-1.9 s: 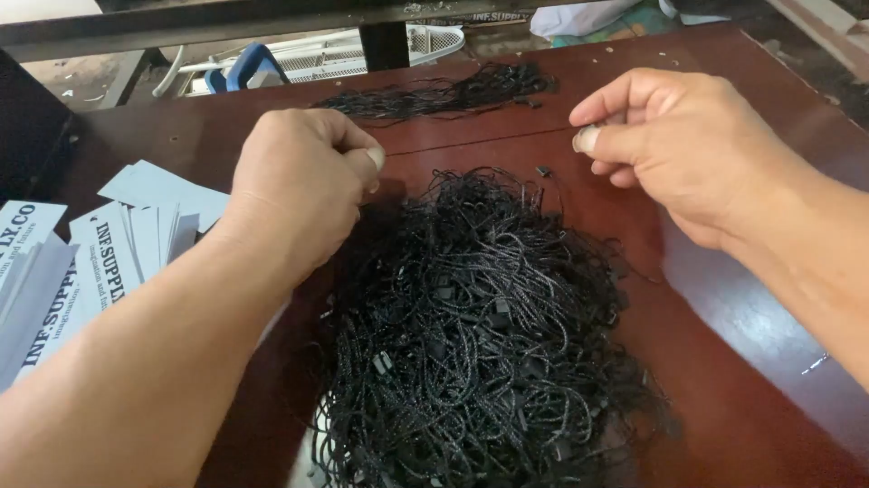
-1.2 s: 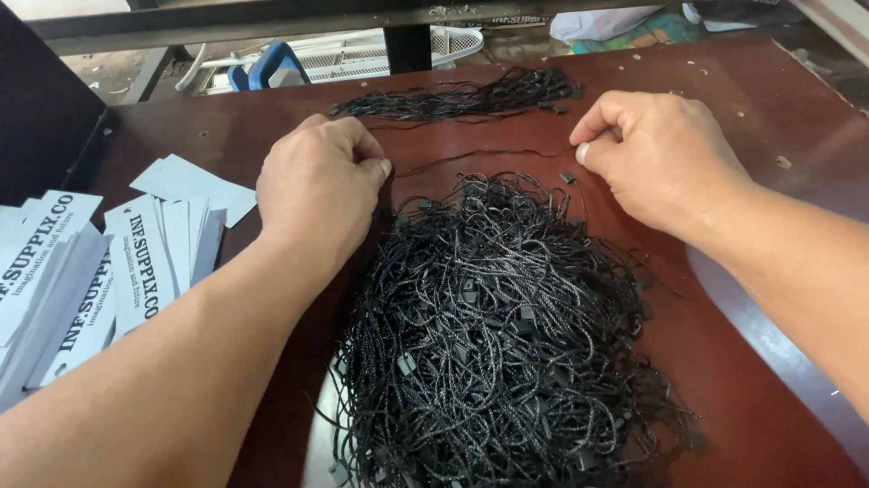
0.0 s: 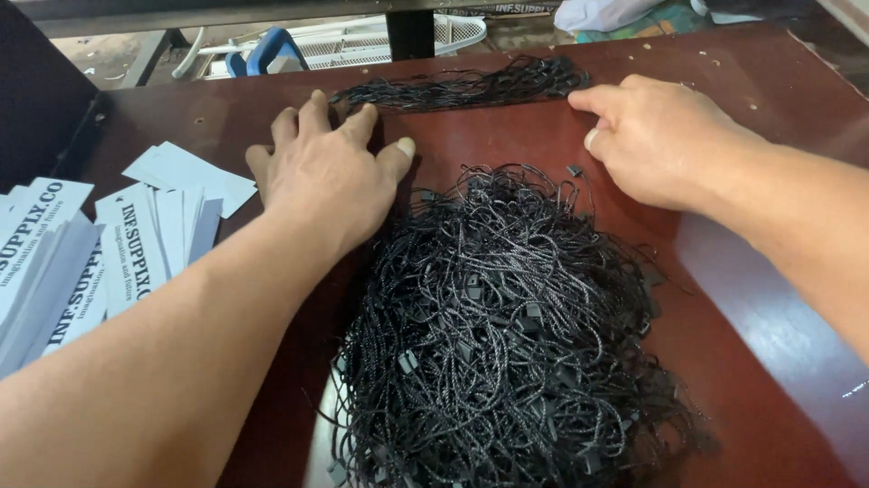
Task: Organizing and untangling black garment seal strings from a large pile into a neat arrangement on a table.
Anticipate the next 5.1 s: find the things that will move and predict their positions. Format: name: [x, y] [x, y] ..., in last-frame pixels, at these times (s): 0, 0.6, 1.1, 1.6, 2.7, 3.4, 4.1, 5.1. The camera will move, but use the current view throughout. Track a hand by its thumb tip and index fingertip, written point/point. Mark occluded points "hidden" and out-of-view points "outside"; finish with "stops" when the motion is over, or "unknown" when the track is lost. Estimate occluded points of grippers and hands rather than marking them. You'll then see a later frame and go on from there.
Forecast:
black seal string: hidden hidden hidden [585, 205] [599, 194] [581, 140] [488, 164] [476, 145]
left hand: [403, 138]/[371, 109] [355, 108]/[319, 86] [377, 131]/[344, 106] [373, 128]/[356, 114] [589, 186]/[560, 165] [574, 140]/[557, 168] [370, 161]/[372, 168] [375, 173]/[354, 147]
right hand: [598, 128]/[576, 97] [635, 174]/[603, 158] [604, 187]/[583, 173] [610, 183]/[610, 198] [623, 172]/[637, 178] [639, 144]/[627, 141] [615, 148]/[598, 158] [604, 164]/[594, 133]

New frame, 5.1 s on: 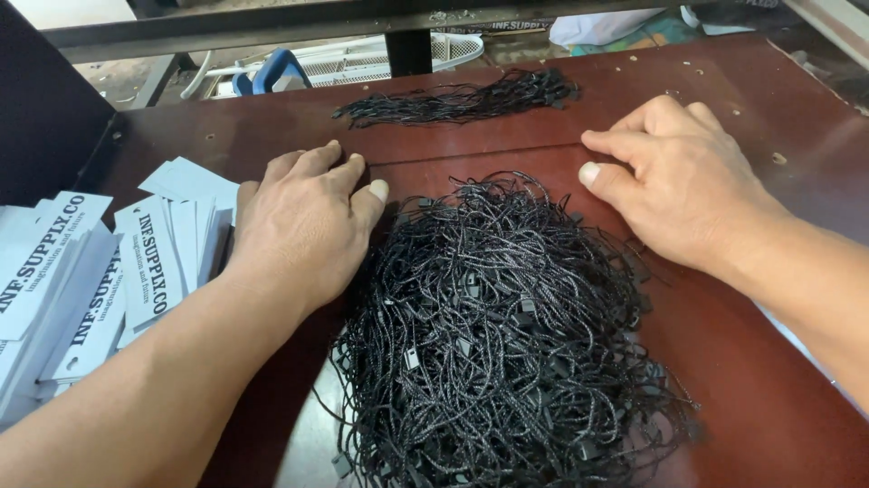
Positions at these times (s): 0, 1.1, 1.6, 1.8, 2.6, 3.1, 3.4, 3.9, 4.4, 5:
black seal string: [472, 153] [458, 123] hidden hidden hidden hidden hidden hidden hidden hidden
black seal string: hidden hidden hidden hidden hidden hidden hidden [581, 223] [577, 160] [491, 177]
left hand: [377, 181]/[357, 157] [399, 151]/[346, 112] [384, 142]/[339, 110] [389, 148]/[358, 119] [401, 155]/[365, 124] [395, 151]/[356, 124] [383, 146]/[354, 125] [382, 151]/[355, 133] [593, 119]/[584, 112] [419, 168]/[414, 189]
right hand: [595, 168]/[585, 140] [597, 133]/[609, 88] [609, 214]/[579, 199] [580, 176]/[562, 159] [552, 150]/[572, 102] [553, 160]/[560, 121] [617, 234]/[573, 221] [605, 216]/[612, 226] [588, 95]/[569, 96] [612, 130]/[601, 140]

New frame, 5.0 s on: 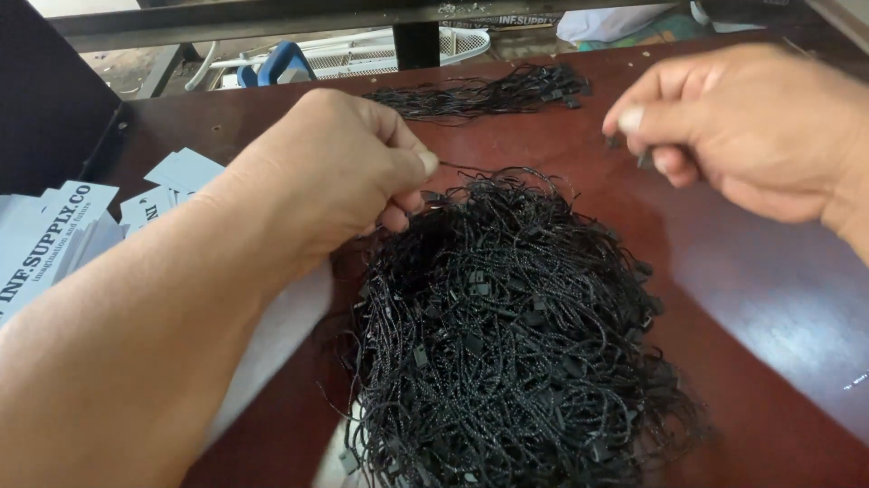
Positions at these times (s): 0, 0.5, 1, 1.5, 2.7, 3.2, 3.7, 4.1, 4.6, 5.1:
black seal string: [502, 172] [549, 174] [593, 157] [558, 93] [548, 135] [499, 113] [489, 91] [485, 99] hidden hidden
left hand: [430, 162]/[426, 183] [414, 193]/[403, 211] [553, 129]/[518, 160] [468, 114]/[453, 143] [508, 128]/[509, 165] [376, 128]/[385, 142] [378, 86]/[374, 100] [388, 99]/[385, 107] [352, 123]/[340, 113] [378, 149]/[372, 143]
right hand: [626, 126]/[615, 136] [655, 155]/[641, 156] [656, 74]/[652, 69] [664, 74]/[657, 78] [642, 148]/[625, 139] [625, 103]/[617, 92] [595, 69]/[600, 61] [587, 83]/[579, 79] [600, 210]/[579, 197] [624, 217]/[616, 225]

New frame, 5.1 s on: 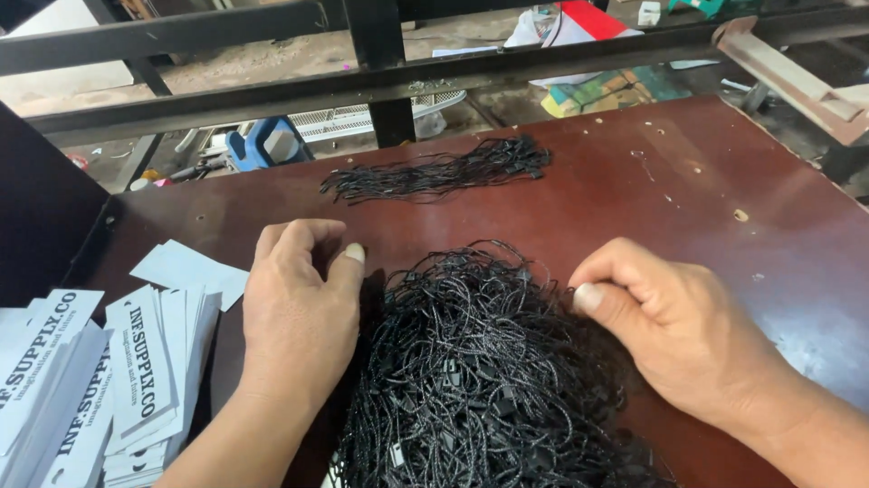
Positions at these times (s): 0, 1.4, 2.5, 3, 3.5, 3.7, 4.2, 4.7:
black seal string: [554, 296] [493, 201] [443, 174] hidden hidden hidden hidden hidden
black seal string: hidden hidden hidden hidden [536, 278] [533, 279] [545, 286] [527, 191]
left hand: [350, 249]/[345, 238] [366, 264]/[376, 286] [344, 184]/[354, 191] [354, 205]/[363, 193] [421, 277]/[427, 277] [422, 279]/[427, 278] [573, 311]/[524, 279] [476, 220]/[463, 236]
right hand: [587, 294]/[582, 300] [623, 150]/[620, 137] [534, 148]/[531, 146] [565, 211]/[552, 204] [567, 295]/[544, 286] [570, 283]/[572, 296] [545, 241]/[543, 219] [640, 138]/[647, 142]

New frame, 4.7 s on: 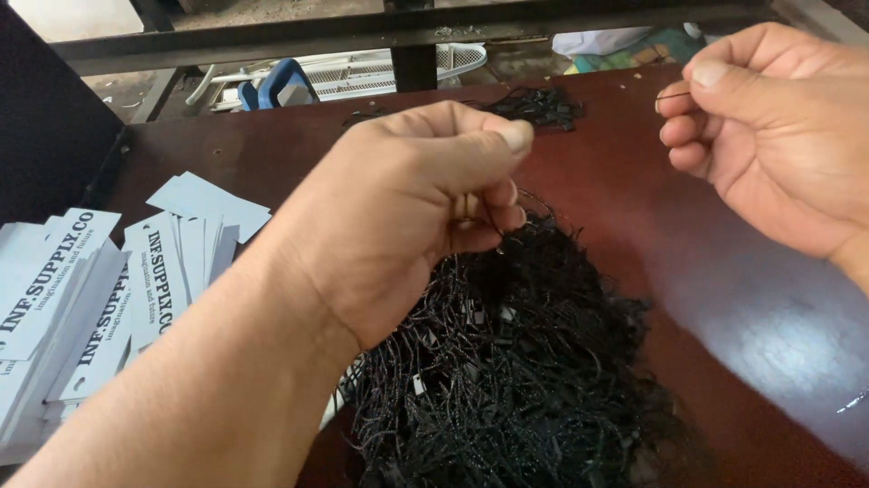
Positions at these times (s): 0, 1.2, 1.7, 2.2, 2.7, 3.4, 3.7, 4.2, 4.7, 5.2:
black seal string: [570, 119] [476, 121] hidden hidden hidden hidden hidden hidden hidden hidden
black seal string: hidden hidden hidden [601, 281] [601, 263] [610, 135] [552, 137] [472, 159] [473, 151] [469, 152]
left hand: [523, 134]/[507, 151] [373, 138]/[380, 138] [368, 152]/[380, 150] [438, 258]/[444, 267] [428, 255]/[437, 259] [567, 163]/[564, 211] [459, 129]/[457, 156] [365, 165]/[365, 174] [377, 165]/[355, 140] [436, 196]/[388, 154]
right hand: [694, 73]/[701, 77] [570, 102]/[569, 97] [631, 153]/[627, 145] [623, 284]/[629, 297] [639, 268]/[651, 262] [709, 65]/[705, 42] [667, 129]/[662, 115] [580, 150]/[576, 149] [602, 146]/[585, 133] [557, 172]/[548, 138]

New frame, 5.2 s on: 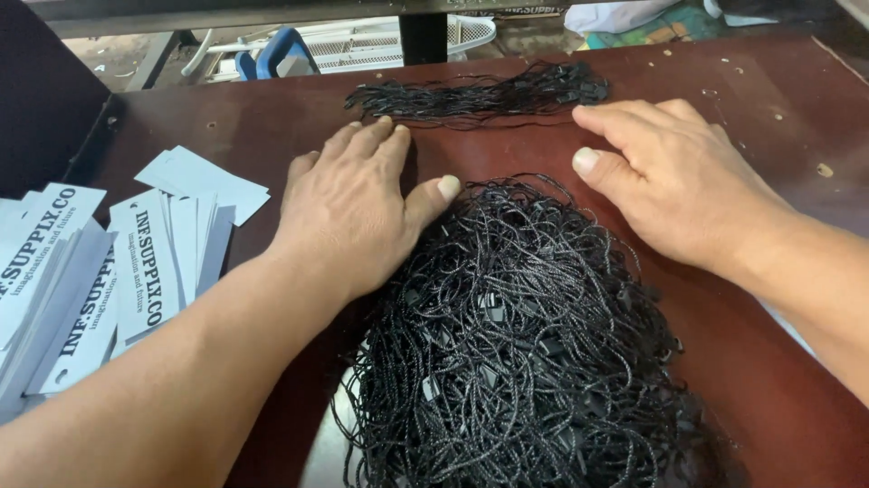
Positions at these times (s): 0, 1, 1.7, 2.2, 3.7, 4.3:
left hand: [453, 174]/[401, 126] [415, 136]/[374, 108] [404, 125]/[374, 107] [396, 123]/[362, 100] [401, 210]/[387, 183] [455, 250]/[435, 206]
right hand: [589, 152]/[578, 113] [631, 93]/[639, 64] [550, 106]/[550, 63] [660, 223]/[626, 192] [708, 250]/[693, 243] [721, 228]/[702, 216]

